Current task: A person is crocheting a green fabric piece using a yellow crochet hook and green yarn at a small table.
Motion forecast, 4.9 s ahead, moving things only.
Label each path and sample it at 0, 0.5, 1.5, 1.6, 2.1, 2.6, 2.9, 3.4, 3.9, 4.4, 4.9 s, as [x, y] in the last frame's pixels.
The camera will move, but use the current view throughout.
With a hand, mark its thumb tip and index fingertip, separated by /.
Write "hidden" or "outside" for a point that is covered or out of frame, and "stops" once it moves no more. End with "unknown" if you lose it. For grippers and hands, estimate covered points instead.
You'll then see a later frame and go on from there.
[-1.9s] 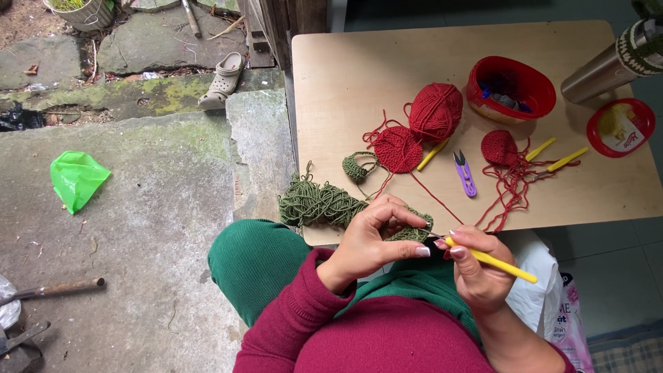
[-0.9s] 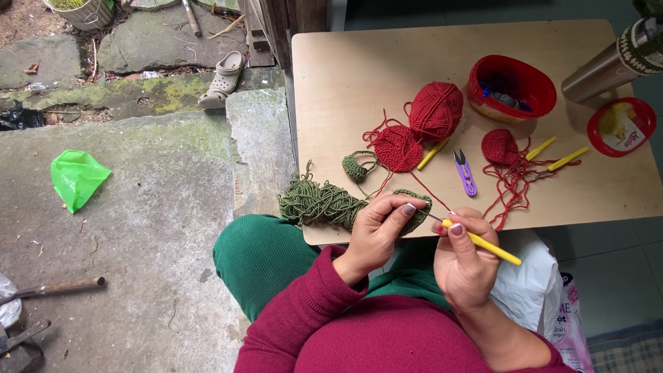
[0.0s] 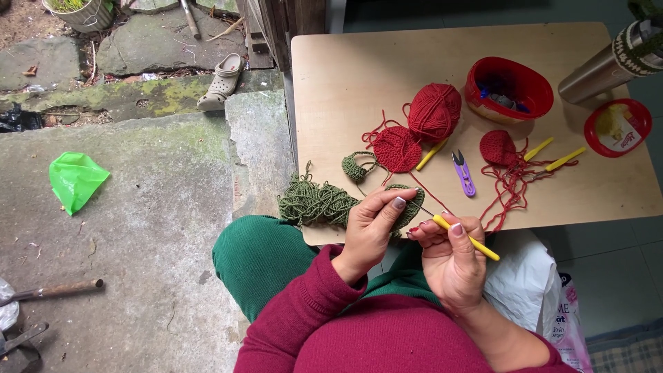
yellow crochet hook: [462, 234] [450, 243] [477, 264] [475, 256] [477, 240] [472, 234] [436, 230] [425, 250] [443, 244] [516, 257] [469, 243]
green crocheted piece with loop: [408, 206] [400, 211] [403, 254] [403, 256] [409, 241] [399, 205] [400, 212] [410, 215] stops
left hand: [401, 201]/[413, 191] [394, 197]/[405, 195] [408, 242]/[415, 247] [408, 244]/[416, 249] [405, 239]/[419, 223] [395, 210]/[394, 172] [400, 216]/[405, 190] [399, 206]/[404, 199] [409, 213]/[407, 194] [399, 210]/[394, 186] [396, 209]/[382, 182]
right hand: [454, 228]/[448, 220] [441, 240]/[436, 227] [465, 267]/[449, 257] [468, 257]/[452, 248] [475, 241]/[456, 235] [464, 231]/[446, 247] [408, 218]/[411, 198] [418, 221]/[412, 219] [415, 218]/[417, 216] [549, 276]/[501, 233] [447, 238]/[445, 229]

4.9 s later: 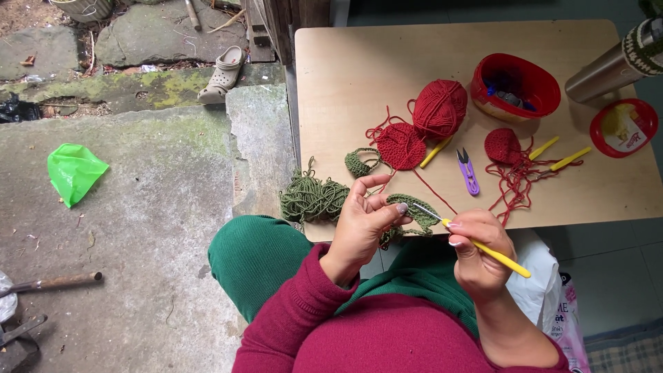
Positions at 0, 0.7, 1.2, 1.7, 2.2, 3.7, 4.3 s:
yellow crochet hook: [477, 242] [474, 245] [483, 240] [483, 228] [477, 230] [469, 227] [475, 223]
green crocheted piece with loop: [414, 210] [414, 217] [418, 231] [421, 236] [424, 236] [412, 224] [412, 230]
left hand: [402, 207]/[388, 179] [405, 211]/[388, 182] [407, 225]/[399, 193] [411, 230]/[407, 200] [411, 228]/[407, 200] [410, 231]/[409, 186] [408, 237]/[418, 212]
right hand: [454, 237]/[452, 228] [449, 241]/[447, 234] [465, 241]/[458, 236] [472, 230]/[461, 227] [473, 235]/[462, 232] [459, 230]/[453, 230] [470, 225]/[460, 222]

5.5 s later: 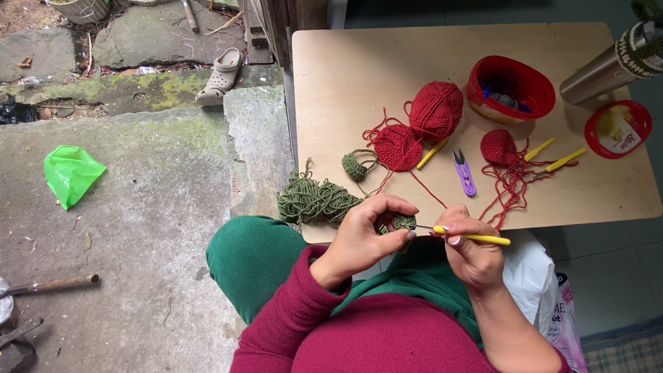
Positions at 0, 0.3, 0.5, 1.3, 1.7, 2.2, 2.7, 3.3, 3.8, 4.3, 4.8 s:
yellow crochet hook: [463, 234] [469, 237] [473, 236] [527, 232] [437, 232] [424, 243] [436, 219] [453, 233] [450, 213] [446, 212] [455, 205]
green crocheted piece with loop: [402, 224] [402, 224] [405, 225] [410, 230] [403, 216] [399, 201] [402, 208] [405, 199] [402, 206] [396, 211] [396, 210]
left hand: [410, 237]/[412, 211] [410, 238]/[414, 212] [411, 240]/[416, 212] [412, 243]/[423, 217] [399, 213]/[397, 187] [389, 194]/[384, 175] [392, 200]/[385, 176] [389, 192]/[394, 190] [385, 190]/[388, 180] [400, 215]/[389, 174] [404, 208]/[391, 171]
right hand: [451, 236]/[446, 234] [455, 242]/[449, 239] [459, 242]/[453, 240] [531, 231]/[501, 246] [407, 220]/[411, 208] [408, 218]/[407, 212] [406, 212]/[399, 212] [425, 218]/[438, 189] [415, 207]/[420, 197] [412, 208]/[410, 199] [431, 198]/[423, 201]

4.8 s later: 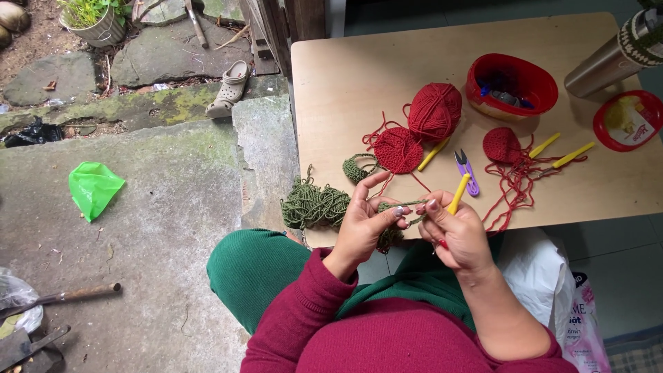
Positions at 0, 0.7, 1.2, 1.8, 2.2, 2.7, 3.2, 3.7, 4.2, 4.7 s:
yellow crochet hook: [453, 205] [480, 201] [380, 187] [427, 157] [416, 164] [423, 174] [409, 207] [403, 211] [453, 197] [422, 212]
green crocheted piece with loop: [394, 212] [384, 193] [322, 170] [330, 175] [337, 187] [354, 185] [353, 182] [365, 184] [364, 184] [375, 183]
small green crocheted piece with loop: [356, 169] [356, 169] [352, 170] [390, 156] [380, 167] [380, 182] [370, 188] [371, 188] [370, 187] [382, 188]
left hand: [401, 210]/[387, 174] [382, 200]/[370, 155] [304, 162]/[303, 144] [314, 170]/[314, 155] [330, 182]/[335, 179] [362, 203]/[372, 196] [353, 190]/[346, 168] [357, 187]/[362, 171] [353, 180]/[351, 175] [366, 188]/[355, 179]
right hand: [428, 199]/[421, 203] [456, 191]/[448, 175] [361, 187]/[365, 168] [401, 153]/[394, 139] [396, 158]/[384, 152] [389, 175]/[383, 160] [373, 204]/[381, 171] [383, 199]/[369, 187] [425, 178]/[426, 163] [389, 196]/[397, 191]

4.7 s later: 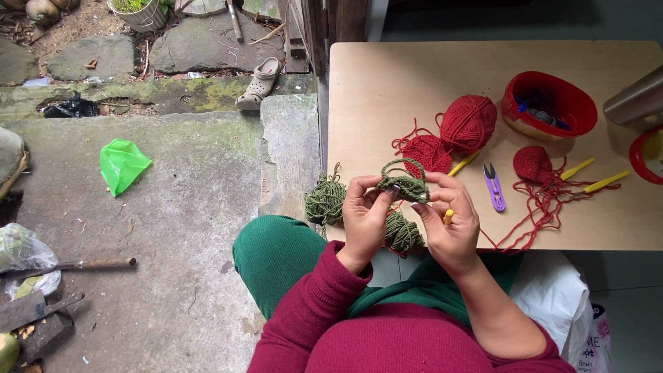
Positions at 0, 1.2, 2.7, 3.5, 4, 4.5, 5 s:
yellow crochet hook: [448, 218] [465, 214] [445, 200] [441, 207] [447, 213] [440, 209] [452, 207]
green crocheted piece with loop: [402, 184] [412, 196] [412, 202] [414, 200] [407, 189] [414, 198] [417, 194]
small green crocheted piece with loop: [408, 191] [415, 204] [418, 207] [420, 203] [410, 193] [418, 201] [423, 198]
left hand: [392, 189]/[381, 179] [391, 200]/[378, 180] [394, 195]/[392, 162] [421, 206]/[422, 184] [405, 191]/[403, 191] [410, 199]/[413, 195] [400, 192]/[403, 187]
right hand: [415, 199]/[424, 195] [431, 208]/[452, 183] [413, 209]/[411, 196] [413, 206]/[415, 201] [413, 197]/[419, 192] [415, 205]/[420, 199] [416, 203]/[419, 190]

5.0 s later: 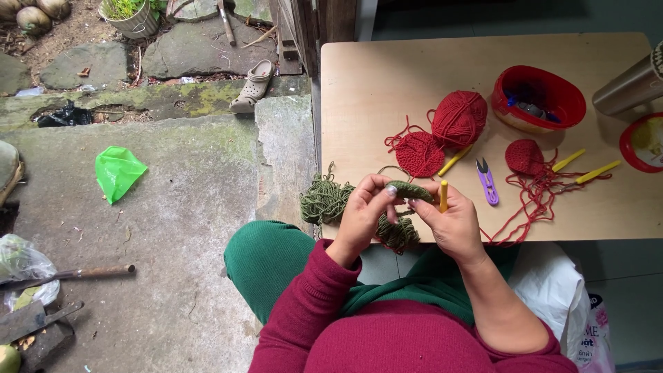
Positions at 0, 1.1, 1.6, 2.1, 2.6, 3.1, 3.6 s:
yellow crochet hook: [443, 202] [463, 194] [446, 198] [467, 191] [458, 194] [447, 192] [440, 162]
green crocheted piece with loop: [409, 191] [394, 187] [398, 187] [408, 190] [407, 191] [406, 189] [404, 160]
small green crocheted piece with loop: [413, 194] [398, 190] [402, 191] [411, 193] [410, 194] [409, 192] [407, 164]
left hand: [392, 189]/[395, 184] [375, 183]/[379, 185] [393, 189]/[393, 187] [403, 198]/[405, 187] [385, 188]/[397, 189] [389, 180]/[400, 185] [405, 165]/[404, 158]
right hand: [409, 199]/[411, 186] [438, 180]/[422, 176] [406, 193]/[420, 183] [429, 191]/[437, 189] [423, 189]/[430, 188] [412, 187]/[413, 178] [417, 165]/[420, 163]

